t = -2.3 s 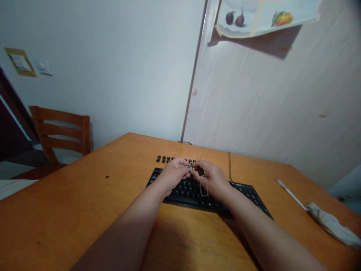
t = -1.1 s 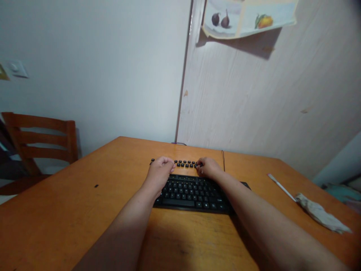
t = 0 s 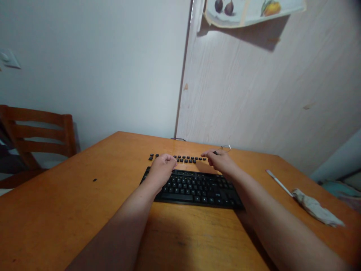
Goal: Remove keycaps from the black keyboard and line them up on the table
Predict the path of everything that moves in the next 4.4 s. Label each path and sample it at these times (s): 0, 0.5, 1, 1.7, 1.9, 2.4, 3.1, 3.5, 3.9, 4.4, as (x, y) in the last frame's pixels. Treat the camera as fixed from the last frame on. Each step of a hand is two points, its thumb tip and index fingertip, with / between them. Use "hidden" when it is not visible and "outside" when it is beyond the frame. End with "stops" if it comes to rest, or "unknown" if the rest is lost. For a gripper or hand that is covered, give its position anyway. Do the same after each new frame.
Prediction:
wire keycap puller: (217, 152) (207, 161) (203, 165) (203, 166) (205, 166) (207, 161) (202, 168) (199, 176) (208, 165) (207, 161)
small black keycap: hidden hidden hidden hidden hidden (193, 171) (188, 168) (188, 170) (197, 161) (200, 160)
left hand: (176, 162)/(176, 163) (179, 165)/(179, 167) (180, 165)/(180, 168) (183, 168)/(182, 171) (184, 170)/(183, 173) (190, 172)/(190, 170) (187, 172)/(187, 166) (187, 170)/(186, 166) (183, 164)/(181, 161) (175, 158)/(174, 158)
right hand: (206, 154)/(203, 158) (198, 165)/(199, 171) (195, 169)/(197, 175) (195, 169)/(199, 177) (197, 169)/(201, 178) (196, 162)/(199, 170) (193, 166)/(190, 163) (191, 174)/(189, 171) (199, 165)/(199, 163) (203, 163)/(203, 161)

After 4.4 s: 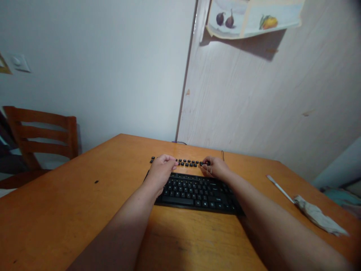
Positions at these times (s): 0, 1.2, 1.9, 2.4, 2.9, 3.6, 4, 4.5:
wire keycap puller: (208, 165) (207, 163) (223, 165) (214, 170) (209, 173) (210, 173) (215, 169) (210, 171)
left hand: (177, 162)/(176, 162) (176, 163)/(177, 164) (182, 169)/(182, 170) (183, 171)/(184, 173) (185, 173)/(185, 175) (188, 177)/(188, 179) (190, 178)/(189, 178) (196, 183)/(199, 180)
right hand: (204, 167)/(204, 165) (202, 163)/(202, 162) (213, 165)/(214, 168) (206, 174)/(207, 177) (202, 175)/(201, 178) (203, 175)/(205, 181) (206, 170)/(210, 179) (200, 171)/(203, 179)

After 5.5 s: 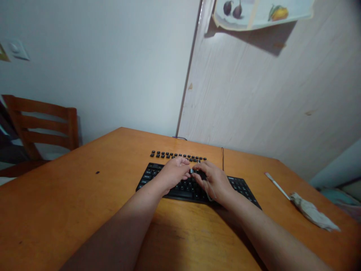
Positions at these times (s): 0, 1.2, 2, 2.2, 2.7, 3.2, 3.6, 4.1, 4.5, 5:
wire keycap puller: (203, 178) (209, 162) (208, 163) (209, 163) (209, 162) (228, 157) (221, 165) (213, 167) (210, 169) (222, 163)
small black keycap: (191, 172) (203, 161) stops
left hand: (190, 168)/(191, 165) (184, 161)/(184, 163) (184, 162)/(185, 164) (184, 162)/(184, 164) (184, 163)/(185, 164) (185, 164)/(185, 165) (187, 165)/(187, 167) (187, 167)/(187, 169) (188, 168)/(188, 171) (190, 171)/(189, 173)
right hand: (196, 175)/(194, 171) (205, 163)/(205, 161) (205, 163)/(204, 161) (205, 163)/(204, 161) (204, 162)/(205, 160) (218, 156)/(220, 161) (208, 163)/(214, 172) (204, 167)/(207, 175) (203, 169)/(206, 175) (210, 164)/(215, 172)

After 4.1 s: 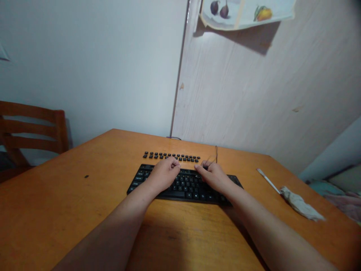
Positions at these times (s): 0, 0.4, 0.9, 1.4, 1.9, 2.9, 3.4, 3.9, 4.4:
wire keycap puller: (205, 166) (203, 168) (214, 161) (206, 167) (198, 181) (206, 161) (206, 162) (206, 161) (216, 156)
small black keycap: hidden hidden (202, 170) (190, 172) (186, 173) (201, 161) stops
left hand: (179, 167)/(180, 169) (181, 168)/(181, 171) (182, 171)/(182, 173) (191, 171)/(190, 170) (187, 171)/(186, 163) (179, 160)/(178, 162) stops
right hand: (196, 166)/(200, 174) (195, 169)/(199, 174) (203, 163)/(207, 171) (193, 162)/(198, 174) (188, 175)/(187, 171) (203, 164)/(202, 162) (202, 163)/(201, 161) (202, 164)/(202, 161) (206, 154)/(206, 152)

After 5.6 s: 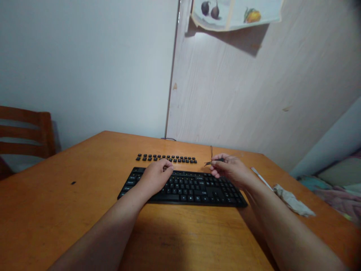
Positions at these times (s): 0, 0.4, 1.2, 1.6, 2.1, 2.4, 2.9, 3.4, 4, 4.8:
wire keycap puller: (219, 160) (211, 166) (208, 169) (209, 170) (209, 168) (209, 170) (210, 168) (208, 167) (210, 161) (202, 173)
wide black keycap: hidden hidden hidden hidden hidden hidden hidden hidden (192, 170) (184, 173)
left hand: (173, 168)/(173, 170) (174, 171)/(175, 173) (176, 172)/(175, 174) (176, 172)/(175, 175) (176, 172)/(175, 175) (176, 172)/(174, 175) (176, 173)/(175, 175) (176, 174)/(175, 175) (185, 172)/(185, 173) (182, 173)/(181, 172)
right hand: (212, 162)/(214, 160) (205, 170)/(206, 168) (201, 175)/(202, 173) (203, 176)/(203, 176) (203, 175)/(203, 177) (204, 176)/(203, 178) (203, 173)/(202, 174) (203, 172)/(202, 173) (202, 164)/(203, 165) (195, 175)/(193, 173)

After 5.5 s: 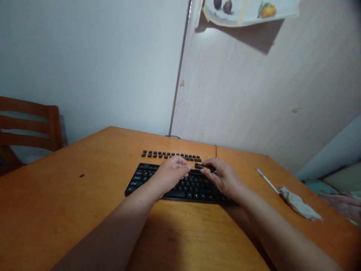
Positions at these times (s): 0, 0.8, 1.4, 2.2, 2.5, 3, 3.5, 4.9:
wire keycap puller: (212, 169) (214, 159) (213, 161) (222, 158) (233, 162) (253, 171) (247, 173) hidden
wide black keycap: (199, 166) (207, 159) stops
left hand: (192, 167)/(188, 166) (178, 159)/(178, 162) (179, 160)/(178, 164) (179, 160)/(177, 163) (176, 158)/(175, 160) (162, 144)/(160, 145) (132, 149)/(132, 150) (136, 150)/(141, 155)
right hand: (203, 172)/(202, 168) (209, 162)/(210, 161) (209, 163)/(208, 161) (215, 159)/(215, 159) (224, 161)/(223, 161) (246, 165)/(239, 166) (240, 169)/(235, 168) (241, 169)/(235, 172)

